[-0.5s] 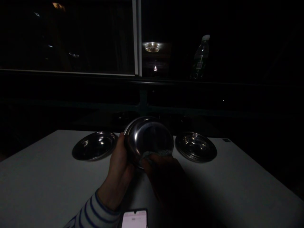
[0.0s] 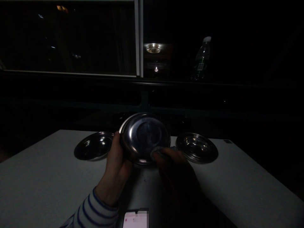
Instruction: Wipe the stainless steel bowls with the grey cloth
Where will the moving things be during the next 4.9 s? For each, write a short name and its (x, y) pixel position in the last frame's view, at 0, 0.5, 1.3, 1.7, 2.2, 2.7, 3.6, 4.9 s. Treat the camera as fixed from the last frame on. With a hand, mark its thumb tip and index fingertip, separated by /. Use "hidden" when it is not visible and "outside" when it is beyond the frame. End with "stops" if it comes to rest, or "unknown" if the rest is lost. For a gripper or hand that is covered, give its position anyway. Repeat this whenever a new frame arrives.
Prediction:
stainless steel bowl: (145, 139) (151, 142) (146, 138) (148, 137) (148, 138) (151, 140) (160, 160) (160, 158)
grey cloth: (159, 151) (157, 155) (164, 148) (161, 152) (166, 147) (173, 143) (165, 152) (176, 138)
left hand: (123, 133)/(130, 129) (129, 137)/(138, 136) (122, 133)/(130, 129) (125, 132)/(131, 129) (126, 132)/(133, 129) (129, 133)/(136, 131) (151, 138)/(156, 148) (144, 137)/(150, 142)
right hand: (162, 168)/(154, 155) (153, 171)/(145, 159) (165, 162)/(160, 149) (162, 167)/(157, 154) (169, 159)/(164, 147) (176, 150)/(170, 141) (157, 167)/(152, 156) (178, 147)/(172, 138)

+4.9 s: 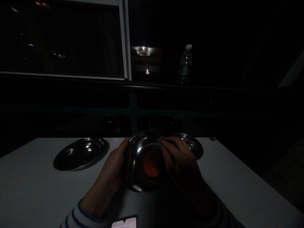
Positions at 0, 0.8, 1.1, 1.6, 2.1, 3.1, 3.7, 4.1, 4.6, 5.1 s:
stainless steel bowl: (148, 161) (135, 144) (140, 148) (139, 148) (143, 154) (146, 160) (146, 160) (147, 159) (139, 147) (141, 150)
grey cloth: (162, 141) (152, 148) (150, 147) (149, 150) (157, 150) (152, 152) (152, 152) (163, 151) (162, 151) (157, 152)
left hand: (131, 141)/(138, 146) (112, 138)/(120, 136) (117, 140)/(125, 139) (116, 140)/(125, 140) (124, 141)/(132, 144) (127, 143)/(134, 147) (127, 143)/(134, 147) (127, 142)/(134, 146) (117, 139)/(125, 140) (118, 139)/(126, 141)
right hand: (164, 149)/(159, 140) (163, 160)/(152, 152) (152, 167)/(146, 159) (151, 162)/(149, 147) (148, 167)/(142, 154) (148, 167)/(145, 154) (149, 167)/(145, 155) (148, 170)/(143, 158) (149, 173)/(141, 163) (150, 173)/(144, 164)

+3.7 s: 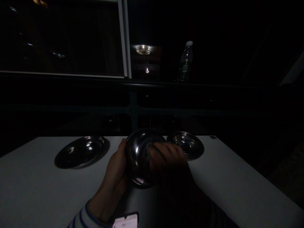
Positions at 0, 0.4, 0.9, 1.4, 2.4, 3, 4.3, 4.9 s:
stainless steel bowl: (146, 158) (147, 157) (139, 145) (141, 148) (141, 149) (147, 158) stops
grey cloth: (152, 150) (163, 148) (162, 149) (157, 150) (157, 148) (158, 151) (154, 152) (154, 148)
left hand: (127, 141)/(134, 145) (127, 140)/(134, 144) (117, 137)/(126, 138) (118, 137)/(126, 139) (118, 137)/(126, 139) (129, 142)/(136, 143) (131, 143)/(137, 147) (128, 141)/(135, 145)
right hand: (150, 165)/(145, 152) (148, 167)/(143, 156) (149, 171)/(141, 161) (150, 171)/(144, 161) (154, 166)/(148, 155) (152, 165)/(148, 155) (157, 158)/(152, 149) (159, 157)/(153, 148)

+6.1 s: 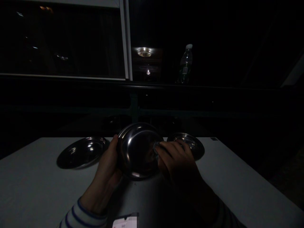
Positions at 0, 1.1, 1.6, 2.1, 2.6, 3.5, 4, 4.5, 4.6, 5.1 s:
stainless steel bowl: (141, 151) (144, 154) (149, 160) (146, 157) (145, 157) (146, 158) (142, 150) (144, 151) (146, 153) (149, 156)
grey cloth: (157, 148) (153, 156) (155, 151) (150, 150) (153, 152) (153, 152) (155, 154) (154, 152) (154, 152) (159, 149)
left hand: (119, 138)/(126, 140) (125, 139)/(132, 143) (132, 142)/(138, 147) (128, 141)/(134, 145) (127, 141)/(135, 146) (128, 141)/(134, 145) (120, 139)/(127, 140) (121, 138)/(128, 140) (123, 138)/(130, 141) (128, 139)/(135, 143)
right hand: (158, 159)/(153, 149) (151, 168)/(145, 158) (152, 165)/(147, 154) (150, 165)/(145, 155) (150, 165)/(145, 155) (149, 169)/(143, 158) (150, 174)/(143, 165) (150, 172)/(143, 162) (150, 170)/(144, 161) (151, 169)/(144, 158)

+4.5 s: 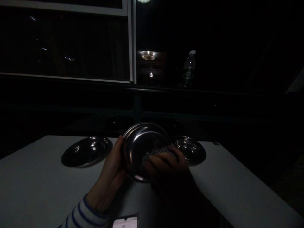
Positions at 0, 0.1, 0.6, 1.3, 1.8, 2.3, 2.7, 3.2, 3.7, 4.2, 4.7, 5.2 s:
stainless steel bowl: (147, 152) (148, 153) (151, 157) (154, 160) (153, 163) (149, 159) (145, 154) (142, 150) (150, 158) (147, 153) (148, 157) (151, 159)
grey cloth: (157, 153) (156, 153) (162, 150) (157, 157) (159, 154) (160, 151) (152, 155) (157, 152) (159, 151) (151, 159) stops
left hand: (125, 138)/(132, 141) (127, 139)/(133, 142) (131, 139)/(138, 143) (134, 141)/(140, 145) (136, 143)/(142, 148) (132, 141)/(139, 144) (126, 140)/(132, 142) (121, 139)/(128, 140) (132, 142)/(139, 146) (128, 142)/(135, 144) (130, 142)/(137, 145) (135, 144)/(142, 148)
right hand: (153, 172)/(146, 163) (153, 170)/(147, 161) (153, 169)/(147, 159) (154, 171)/(147, 161) (155, 163)/(151, 152) (160, 160)/(155, 150) (157, 164)/(152, 154) (158, 165)/(153, 155) (154, 162)/(150, 149) (141, 177)/(134, 161) (141, 176)/(136, 160) (141, 176)/(135, 162)

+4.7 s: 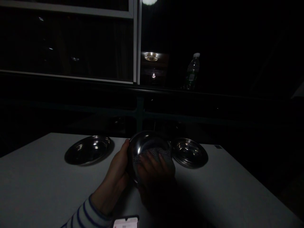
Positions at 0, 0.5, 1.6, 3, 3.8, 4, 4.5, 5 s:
stainless steel bowl: (150, 158) (153, 160) (153, 163) (139, 153) (141, 154) (140, 156) (145, 161) (145, 163)
grey cloth: (155, 158) (154, 159) (164, 151) (153, 153) (153, 152) (153, 154) (158, 150) (161, 151)
left hand: (133, 142)/(140, 146) (138, 145)/(144, 149) (136, 144)/(142, 148) (120, 138)/(129, 141) (121, 139)/(128, 143) (122, 141)/(129, 144) (126, 143)/(133, 147) (128, 144)/(134, 147)
right hand: (142, 177)/(138, 161) (143, 177)/(137, 163) (156, 164)/(152, 148) (143, 168)/(140, 150) (147, 167)/(143, 151) (148, 168)/(144, 152) (149, 167)/(146, 150) (149, 169)/(147, 152)

